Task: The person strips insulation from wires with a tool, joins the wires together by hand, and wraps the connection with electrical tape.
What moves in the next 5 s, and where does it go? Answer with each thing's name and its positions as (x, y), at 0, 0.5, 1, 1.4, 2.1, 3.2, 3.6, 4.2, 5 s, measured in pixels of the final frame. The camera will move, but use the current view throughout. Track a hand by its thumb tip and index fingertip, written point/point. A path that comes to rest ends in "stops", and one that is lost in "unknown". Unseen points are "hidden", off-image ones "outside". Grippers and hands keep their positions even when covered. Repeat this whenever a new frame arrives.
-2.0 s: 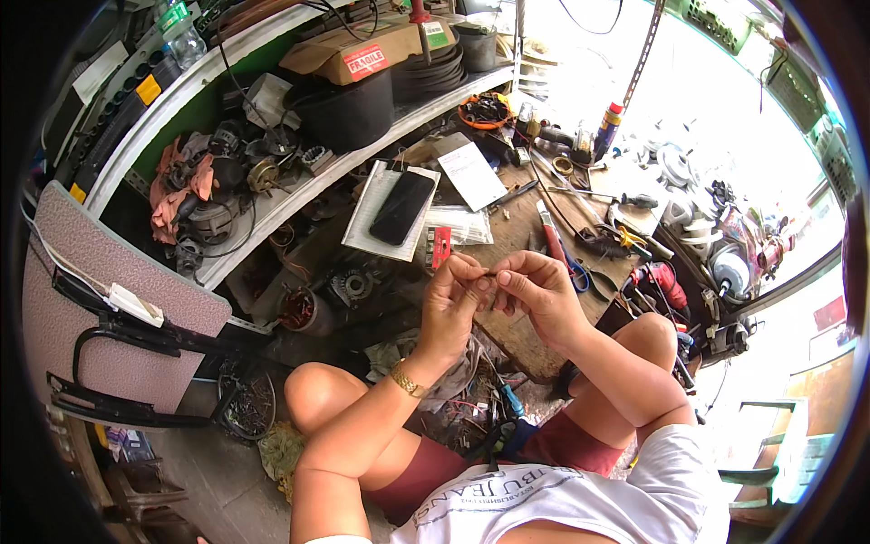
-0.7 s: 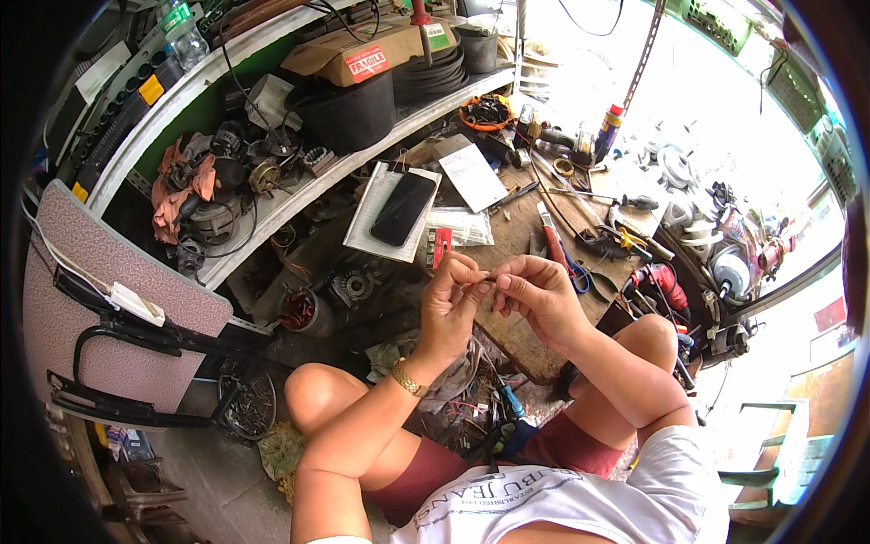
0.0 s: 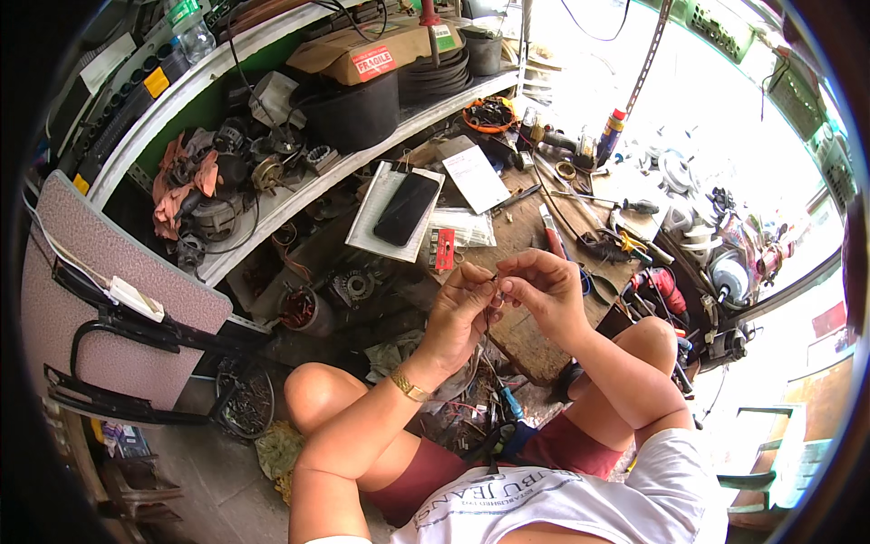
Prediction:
thin copper wire: (493, 280) (493, 284) (494, 285) (489, 298) (485, 303) (500, 293) (487, 288) (498, 283) (488, 287)
left hand: (488, 283)/(484, 282) (488, 281)/(485, 278) (492, 281)/(488, 275) (474, 271)/(481, 272) (458, 266)/(471, 269) (474, 279)/(480, 278) (478, 284)/(479, 281) (492, 284)/(489, 275) (465, 271)/(469, 270)
right hand: (505, 277)/(501, 274) (499, 284)/(501, 283) (502, 283)/(508, 281) (504, 283)/(509, 278) (502, 294)/(502, 282) (504, 279)/(503, 282) (499, 297)/(499, 281) (512, 273)/(513, 280) (512, 273)/(510, 280)

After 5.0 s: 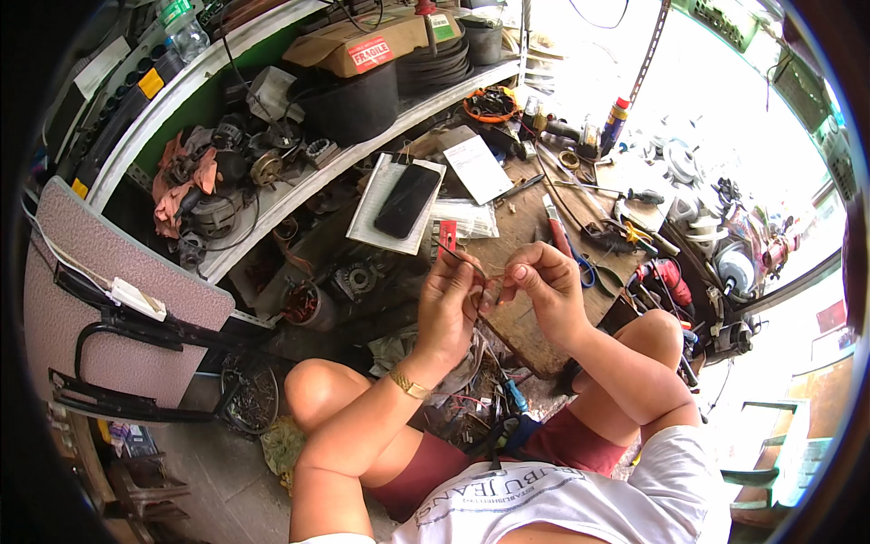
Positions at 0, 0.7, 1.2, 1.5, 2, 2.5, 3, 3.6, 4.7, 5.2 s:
thin copper wire: (489, 280) (471, 287) (435, 311) (482, 311) (587, 277) (522, 298) (524, 275) (450, 289) (529, 267) (453, 292)
black wire insulation strip: (457, 256) (428, 243) (376, 269) (415, 263) (379, 260) hidden hidden hidden hidden hidden
left hand: (466, 264)/(470, 263) (433, 247)/(440, 250) (327, 227)/(334, 240) (396, 245)/(398, 249) (381, 265)/(378, 266) (519, 324)/(519, 279) (488, 280)/(486, 300) (420, 237)/(422, 219) (470, 281)/(480, 293) (437, 245)/(441, 240)
right hand: (514, 266)/(511, 273) (495, 290)/(491, 283) (492, 341)/(490, 340) (543, 274)/(538, 299) (626, 220)/(637, 235) (565, 252)/(573, 267) (598, 218)/(590, 237) (483, 323)/(484, 318) (579, 227)/(573, 222) (492, 336)/(486, 330)

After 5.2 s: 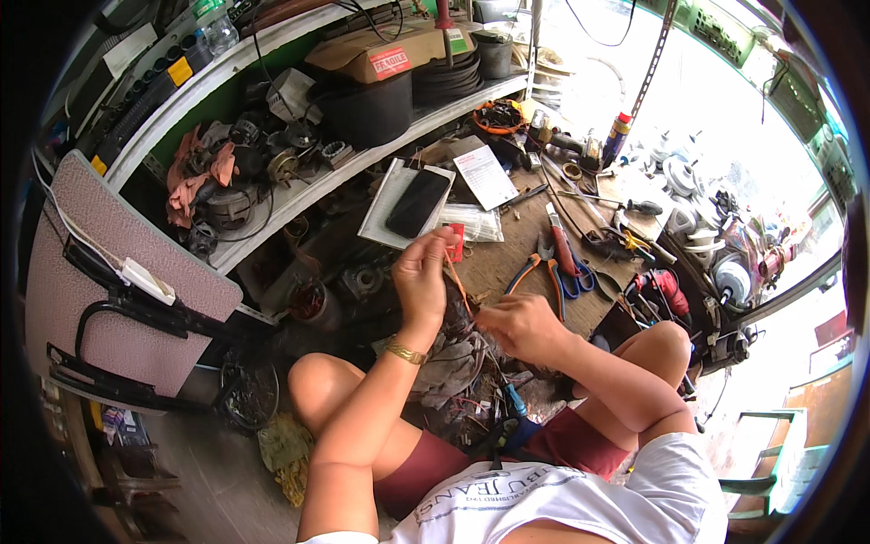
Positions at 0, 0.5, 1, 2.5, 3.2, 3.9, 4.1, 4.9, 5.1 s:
thin copper wire: (459, 286) (519, 262) (517, 271) (480, 291) (490, 300) (498, 285) (497, 285) (488, 292) (493, 285)
left hand: (447, 241)/(451, 236) (495, 278)/(509, 276) (509, 277)/(509, 278) (471, 288)/(470, 298) (482, 295)/(487, 306) (493, 285)/(495, 295) (494, 282)/(495, 290) (480, 285)/(485, 297) (489, 281)/(489, 286)
right hand: (495, 330)/(489, 324) (543, 265)/(541, 258) (531, 260)/(532, 256) (493, 295)/(493, 287) (495, 306)/(496, 297) (505, 291)/(503, 286) (504, 287)/(505, 279) (498, 300)/(494, 288) (502, 289)/(499, 280)

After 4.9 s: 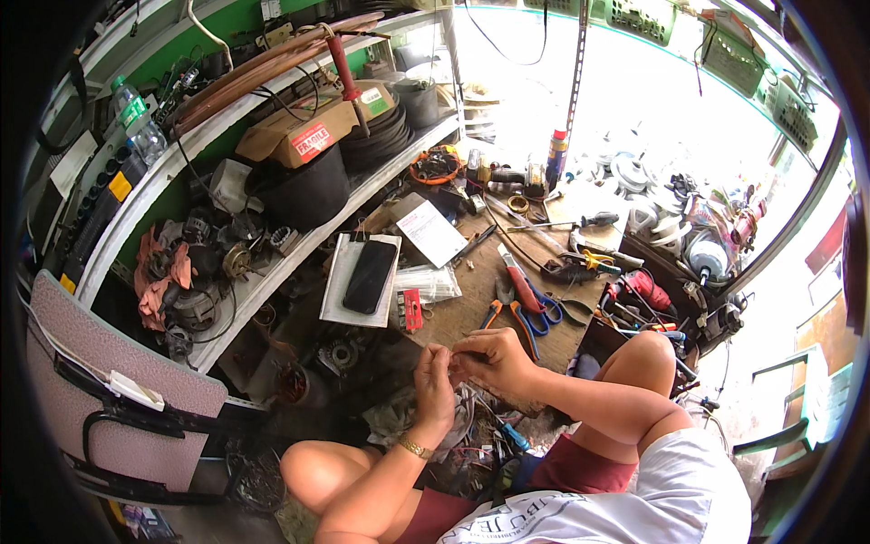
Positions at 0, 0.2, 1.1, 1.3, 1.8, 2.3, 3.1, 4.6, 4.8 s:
thin copper wire: (451, 355) (455, 347) (462, 334) (467, 348) (465, 358) (462, 367) (469, 390) (516, 458) (501, 451)
left hand: (442, 349)/(450, 359) (450, 345)/(452, 347) (459, 344)/(460, 345) (463, 352)/(465, 350) (462, 367)/(464, 363) (455, 373)/(455, 369) (467, 394)/(463, 395) (514, 460)/(513, 475) (494, 460)/(487, 457)
right hand: (463, 360)/(456, 350) (464, 349)/(460, 341) (466, 338)/(465, 338) (475, 347)/(467, 337) (479, 359)/(481, 351) (477, 373)/(477, 361) (478, 401)/(486, 391) (525, 464)/(537, 452) (510, 458)/(519, 455)

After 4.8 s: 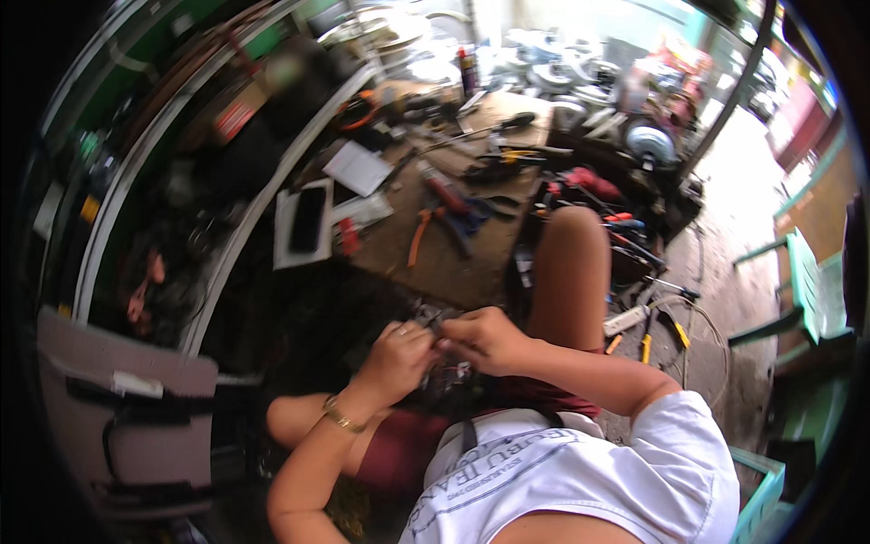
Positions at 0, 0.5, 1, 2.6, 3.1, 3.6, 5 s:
thin copper wire: (438, 340) (372, 310) hidden hidden hidden hidden hidden
left hand: (435, 353)/(429, 350) (364, 319)/(364, 321) (259, 320)/(250, 318) (210, 508)/(176, 521) unknown
right hand: (444, 343)/(455, 342) (435, 310)/(430, 322) (467, 303)/(466, 310) (502, 186)/(498, 91) (607, 340)/(718, 172) (647, 195)/(660, 144) (648, 264)/(649, 251)

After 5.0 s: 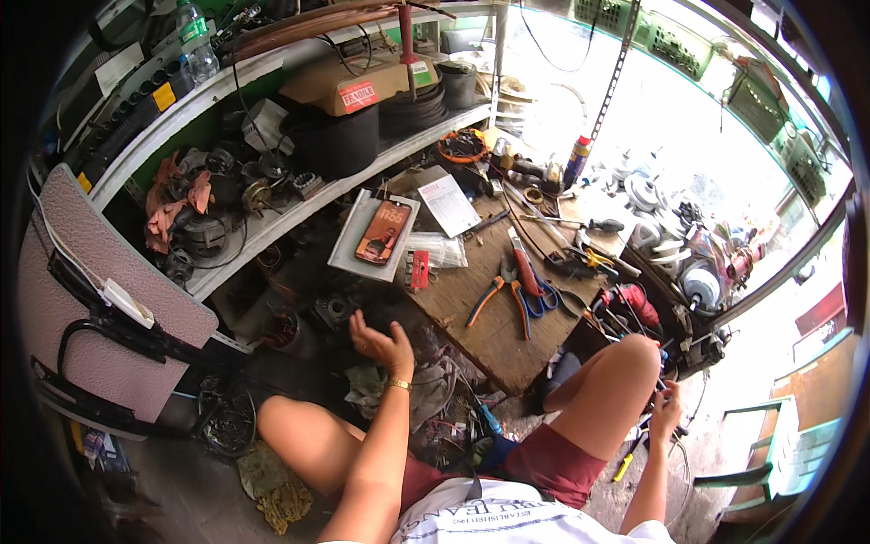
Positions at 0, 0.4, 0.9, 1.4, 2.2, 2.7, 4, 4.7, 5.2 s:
dirty white rag: (401, 385) (410, 383) (399, 377) (415, 381) (385, 364) (261, 337) hidden hidden hidden
left hand: (394, 322)/(358, 310) (417, 403)/(414, 392) (391, 336)/(394, 331) (396, 312)/(394, 287) (351, 265)/(359, 229) (263, 301)/(228, 261) (380, 356)/(360, 343) (429, 411)/(419, 408) (515, 287)/(526, 265)
right hand: (664, 394)/(669, 383) (632, 464)/(638, 457) (620, 462)/(622, 459) (671, 407)/(674, 400) (421, 330)/(419, 313) (349, 278)/(346, 227) (696, 507)/(704, 499) (626, 304)/(628, 298) (514, 309)/(521, 283)

